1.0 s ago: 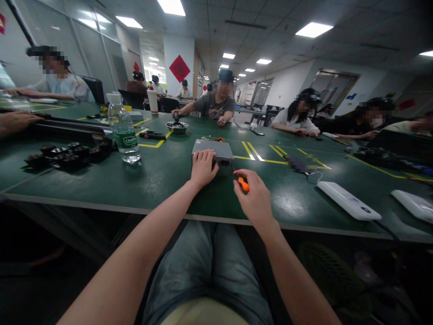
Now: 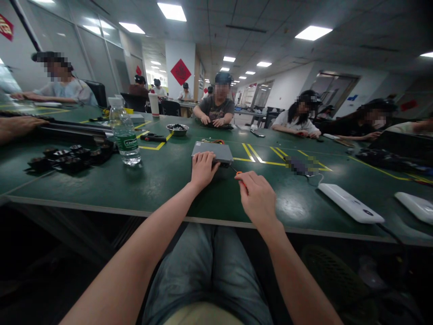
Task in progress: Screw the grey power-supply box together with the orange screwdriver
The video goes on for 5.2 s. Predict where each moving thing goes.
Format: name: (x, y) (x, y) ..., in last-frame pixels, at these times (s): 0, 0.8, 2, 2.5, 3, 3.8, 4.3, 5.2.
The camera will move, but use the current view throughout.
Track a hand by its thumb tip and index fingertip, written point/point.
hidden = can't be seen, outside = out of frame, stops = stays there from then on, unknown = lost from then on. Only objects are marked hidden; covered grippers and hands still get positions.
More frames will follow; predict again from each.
orange and black screwdriver: (239, 174) (241, 176) (242, 179) (244, 180) (245, 179) (241, 178) (231, 181) (221, 176)
right hand: (241, 182)/(235, 179) (242, 179)/(239, 171) (239, 177)/(240, 172) (240, 176)/(244, 168) (240, 176)/(246, 169) (238, 180)/(238, 171) (232, 186)/(227, 183) (216, 187)/(212, 182)

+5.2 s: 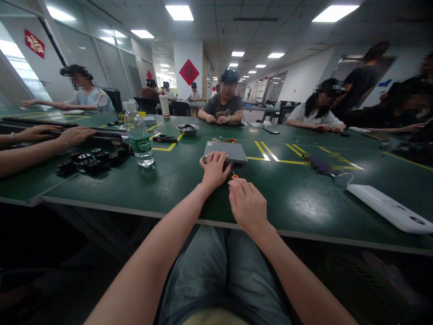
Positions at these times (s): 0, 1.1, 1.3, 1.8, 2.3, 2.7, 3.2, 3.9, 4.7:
orange and black screwdriver: (235, 178) (247, 178) (247, 179) (241, 180) (239, 179) (242, 180) (239, 184) (245, 188) (260, 185)
right hand: (230, 190)/(226, 185) (246, 181)/(245, 175) (245, 182)/(244, 179) (237, 185)/(237, 185) (237, 184)/(235, 181) (240, 184)/(239, 182) (237, 185)/(234, 181) (241, 191)/(241, 189) (255, 186)/(259, 185)

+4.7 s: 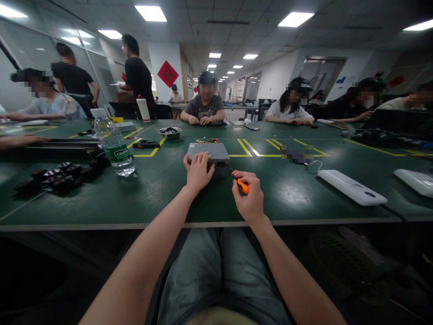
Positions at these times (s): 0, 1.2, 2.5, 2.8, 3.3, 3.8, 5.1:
right hand: (236, 183)/(238, 181) (234, 182)/(237, 176) (230, 186)/(228, 183) (233, 184)/(234, 179) stops

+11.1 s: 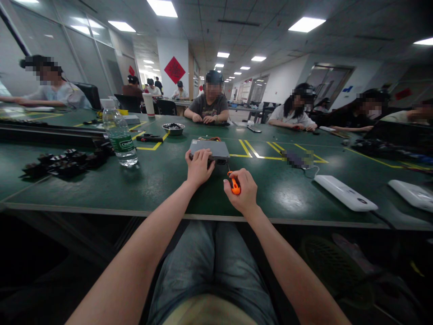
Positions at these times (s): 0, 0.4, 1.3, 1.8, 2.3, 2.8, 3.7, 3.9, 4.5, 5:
orange and black screwdriver: (233, 182) (232, 182) (232, 182) (232, 182) (233, 180) (235, 182) (233, 184) (228, 185) (224, 185) (228, 183)
right hand: (227, 182)/(230, 180) (228, 183)/(228, 180) (225, 181)/(227, 180) (225, 181)/(228, 181) (226, 181)/(228, 179) (227, 180)/(231, 176) (227, 183)/(226, 183) (223, 185)/(222, 184) (220, 184)/(219, 184) (223, 181)/(222, 181)

